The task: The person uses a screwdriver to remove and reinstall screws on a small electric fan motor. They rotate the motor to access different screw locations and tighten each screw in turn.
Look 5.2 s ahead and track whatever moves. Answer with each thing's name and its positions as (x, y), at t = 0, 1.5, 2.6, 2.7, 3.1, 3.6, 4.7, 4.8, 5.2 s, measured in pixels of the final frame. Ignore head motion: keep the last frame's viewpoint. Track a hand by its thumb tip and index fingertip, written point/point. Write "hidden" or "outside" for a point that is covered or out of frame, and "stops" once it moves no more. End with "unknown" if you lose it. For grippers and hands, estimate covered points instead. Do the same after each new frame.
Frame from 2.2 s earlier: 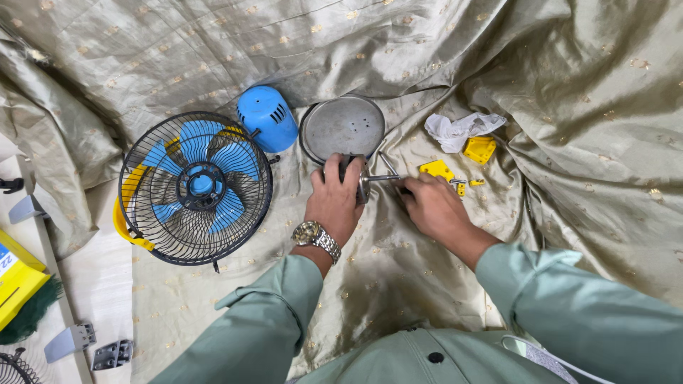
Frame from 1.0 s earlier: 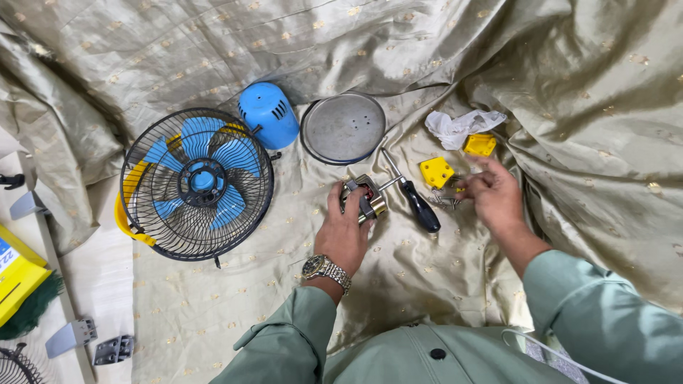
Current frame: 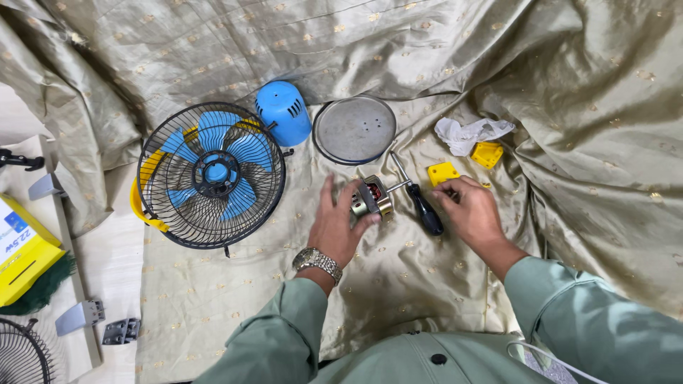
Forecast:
small metal fan motor: (370, 198) (368, 200) (371, 187) stops
left hand: (378, 219)/(357, 179) (349, 197)/(347, 201) (366, 203)/(359, 201) (366, 205)/(361, 205) (371, 204)/(364, 205) (373, 207)/(367, 208) (360, 199)/(353, 208) (362, 194)/(353, 206) (364, 193)/(357, 205)
right hand: (436, 195)/(439, 190) (405, 189)/(405, 190) (401, 192)/(399, 192) (398, 193)/(396, 192) (395, 192)/(396, 191) (404, 203)/(396, 188) (393, 217)/(386, 201) stops

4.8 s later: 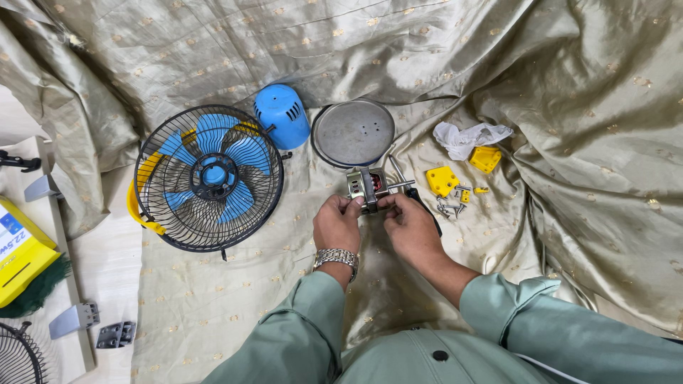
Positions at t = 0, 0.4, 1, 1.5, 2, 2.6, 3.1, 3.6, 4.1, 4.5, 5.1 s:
left hand: (360, 198)/(351, 210) (362, 196)/(355, 209) (359, 198)/(357, 210) (360, 200)/(356, 213) (359, 202)/(354, 203) (360, 203)/(353, 208) (362, 199)/(354, 209) (360, 198)/(351, 205) (358, 198)/(360, 211) (354, 198)/(351, 207) (349, 212)/(340, 214)
right hand: (390, 221)/(383, 205) (388, 220)/(384, 203) (388, 214)/(382, 203) (382, 208)/(382, 203) (379, 201)/(383, 202) (378, 202)/(384, 201) (378, 202)/(385, 201) (378, 202)/(384, 200) (378, 202)/(385, 201) (378, 202)/(384, 200) (385, 202)/(386, 200)

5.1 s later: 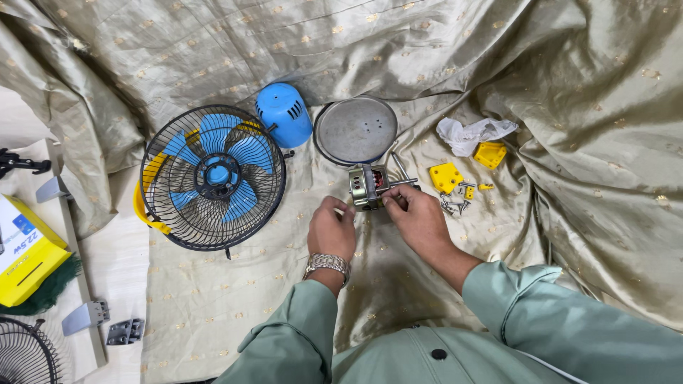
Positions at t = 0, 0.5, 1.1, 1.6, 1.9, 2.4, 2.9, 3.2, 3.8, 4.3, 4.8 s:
small metal fan motor: (368, 186) (368, 185) (369, 183) (371, 181) (369, 178) (378, 199) (373, 200) (379, 201) stops
left hand: (351, 210)/(342, 212) (350, 223)/(347, 221) (363, 199)/(365, 202) (396, 200)/(348, 161) (379, 194)/(354, 153) (356, 208)/(386, 180) (360, 188)/(379, 168) (364, 187)/(356, 185) (370, 193)/(363, 188) stops
right hand: (387, 200)/(389, 198) (390, 203)/(384, 195) (370, 204)/(368, 194) (390, 169)/(395, 168) (387, 166)/(388, 170) (389, 229)/(386, 231) (382, 211)/(382, 217) (391, 166)/(390, 169) (384, 180)/(385, 176) stops

